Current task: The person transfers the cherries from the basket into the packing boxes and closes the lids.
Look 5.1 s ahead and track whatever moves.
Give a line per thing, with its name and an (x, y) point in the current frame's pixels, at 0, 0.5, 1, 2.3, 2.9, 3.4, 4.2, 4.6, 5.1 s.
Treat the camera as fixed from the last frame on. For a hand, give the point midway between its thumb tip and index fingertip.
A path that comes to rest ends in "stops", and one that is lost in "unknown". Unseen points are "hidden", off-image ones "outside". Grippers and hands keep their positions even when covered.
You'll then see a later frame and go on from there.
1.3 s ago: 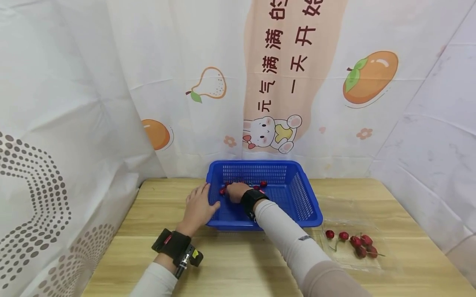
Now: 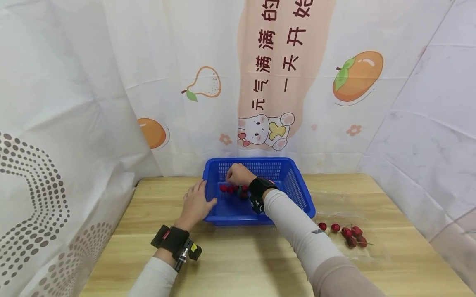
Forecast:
pair of red cherries: (228, 189) (230, 190) (235, 185) (273, 178) (303, 183) (325, 207) (330, 235) stops
right hand: (231, 184) (235, 185) (240, 178) (281, 168) (311, 173) (332, 196) (334, 224) (333, 217) (326, 202)

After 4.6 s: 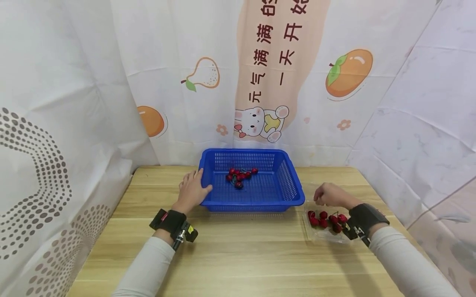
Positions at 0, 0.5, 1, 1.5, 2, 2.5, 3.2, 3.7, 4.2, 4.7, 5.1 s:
right hand: (322, 205) (317, 191) (304, 176) (294, 163) (282, 157) (271, 154) (261, 156) (256, 159) (250, 169) (246, 176) (248, 177)

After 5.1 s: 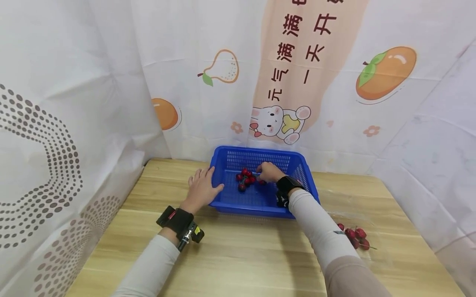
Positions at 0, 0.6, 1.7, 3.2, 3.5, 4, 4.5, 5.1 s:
pair of red cherries: (260, 181) (264, 182) (271, 180) (325, 191) (342, 208) (347, 236) (341, 246) (340, 247)
right hand: (261, 178) (267, 179) (279, 175) (340, 185) (357, 201) (364, 227) (345, 230) (336, 216)

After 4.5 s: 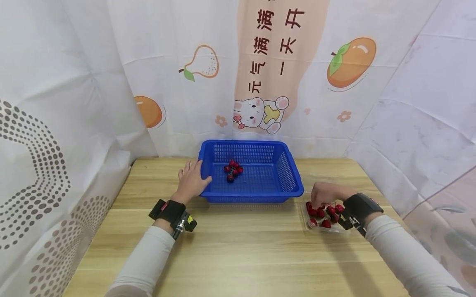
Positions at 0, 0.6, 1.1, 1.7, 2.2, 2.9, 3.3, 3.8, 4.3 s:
right hand: (323, 208) (316, 197) (316, 186) (306, 172) (294, 158) (273, 152) (267, 150) (261, 143) (252, 148)

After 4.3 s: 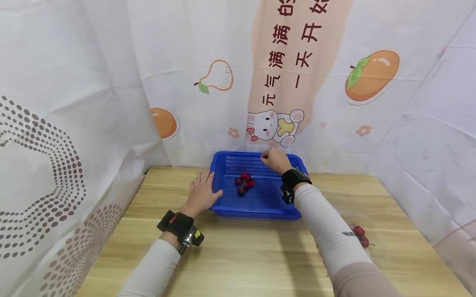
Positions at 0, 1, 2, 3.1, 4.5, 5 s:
pair of red cherries: (243, 188) (251, 192) (254, 192) (263, 182) (306, 189) (330, 201)
right hand: (265, 160) (255, 188) (261, 185) (270, 177) (318, 182) (345, 196)

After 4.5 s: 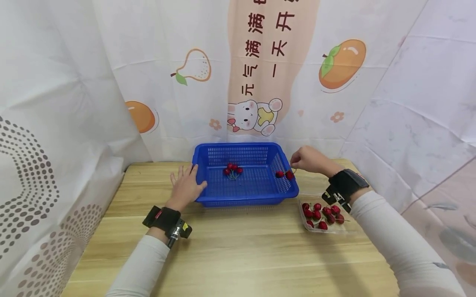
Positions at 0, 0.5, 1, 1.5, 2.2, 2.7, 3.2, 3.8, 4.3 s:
pair of red cherries: (285, 175) (307, 185) (336, 211) (339, 225) stops
right hand: (297, 168) (322, 180) (350, 203) (352, 219) (336, 205) (330, 194) (321, 182) (310, 171) (298, 162)

